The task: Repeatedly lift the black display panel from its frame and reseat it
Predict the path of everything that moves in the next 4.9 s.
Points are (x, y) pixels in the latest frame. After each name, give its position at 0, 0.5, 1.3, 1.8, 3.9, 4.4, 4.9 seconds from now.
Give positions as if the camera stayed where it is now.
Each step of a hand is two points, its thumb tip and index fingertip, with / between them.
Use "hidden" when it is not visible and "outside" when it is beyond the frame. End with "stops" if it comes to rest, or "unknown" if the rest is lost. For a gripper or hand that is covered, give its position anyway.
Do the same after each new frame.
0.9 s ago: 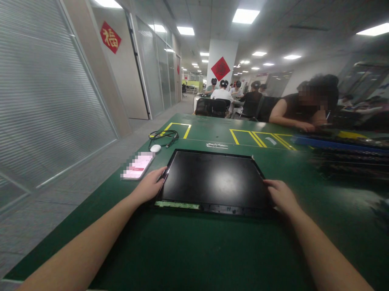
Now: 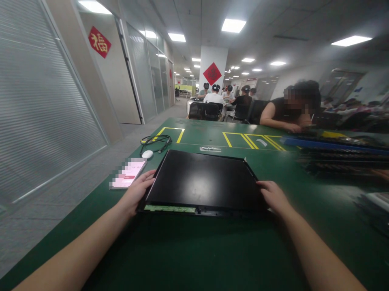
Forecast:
black display panel: (205, 179) (205, 180) (206, 177) (206, 172) hidden (285, 172) (283, 171)
left hand: (159, 180)/(157, 171) (164, 182)/(164, 175) (163, 181)/(167, 175) (164, 180)/(167, 168) (169, 195)/(172, 188) stops

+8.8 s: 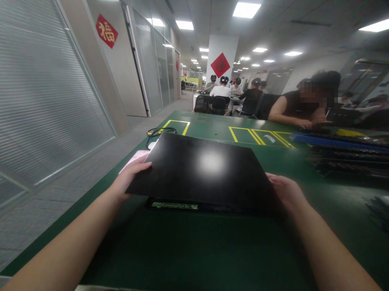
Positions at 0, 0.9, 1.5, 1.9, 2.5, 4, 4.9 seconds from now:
black display panel: (207, 168) (204, 168) (210, 174) stops
left hand: (154, 163)/(160, 152) (161, 166)/(164, 154) (172, 174)/(174, 163) (173, 173)/(176, 165) (168, 178)/(173, 164) (171, 175)/(173, 164) (170, 174)/(170, 162)
right hand: (269, 179)/(262, 174) (269, 180)/(266, 174) (270, 180)/(266, 177) (269, 181)/(265, 179) (267, 182)/(264, 181) (266, 183)/(261, 183) (265, 183)/(259, 183)

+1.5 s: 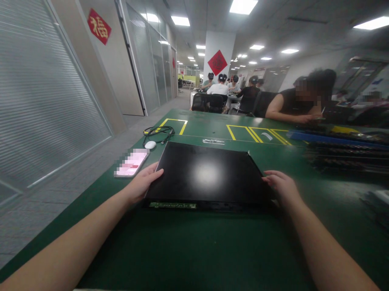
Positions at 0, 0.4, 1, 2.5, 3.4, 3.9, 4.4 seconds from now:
right hand: (268, 177)/(264, 174) (266, 179)/(262, 177) (265, 179)/(261, 178) (263, 180)/(259, 180) stops

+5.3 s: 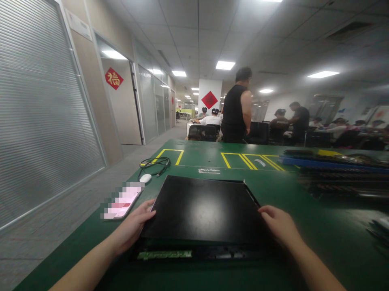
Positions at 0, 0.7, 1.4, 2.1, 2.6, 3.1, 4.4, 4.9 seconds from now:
right hand: (264, 213)/(257, 213) (264, 212)/(257, 213) (266, 218)/(257, 211) (264, 222)/(253, 214) (265, 222)/(252, 212) (266, 218)/(256, 211) stops

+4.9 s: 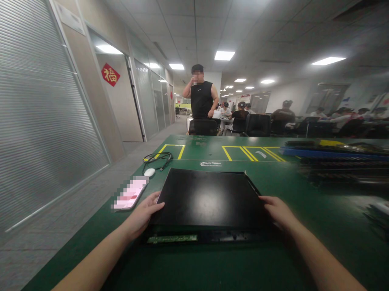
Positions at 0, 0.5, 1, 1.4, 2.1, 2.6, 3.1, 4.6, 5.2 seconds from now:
left hand: (170, 204)/(168, 191) (168, 199)/(168, 188) (167, 205)/(167, 199) (168, 206)/(168, 201) (166, 207)/(166, 200) (166, 207)/(166, 199) (165, 206)/(166, 199) (165, 232)/(174, 210) (165, 231)/(174, 214)

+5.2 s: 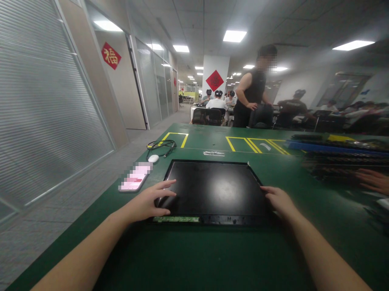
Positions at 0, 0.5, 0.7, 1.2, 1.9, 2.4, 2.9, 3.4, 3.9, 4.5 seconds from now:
black display panel: (212, 188) (211, 187) (211, 188) (211, 187) (212, 187) (212, 184) (211, 184) (210, 183) (210, 183) (209, 178)
left hand: (168, 213)/(176, 198) (167, 193)/(169, 186) (165, 192)/(167, 185) (165, 191)/(168, 183) (161, 190)/(166, 183) (163, 183)/(163, 174) (163, 181)/(161, 173) (168, 182)/(165, 175) (164, 181)/(169, 177) (167, 186)/(171, 168)
right hand: (268, 196)/(259, 188) (266, 198)/(258, 188) (265, 197)/(257, 188) (266, 196)/(258, 188) (266, 195)/(259, 189) (266, 195)/(260, 189) (266, 195)/(259, 189) (266, 195)/(259, 189) (267, 195)/(260, 189) (264, 189)/(264, 181)

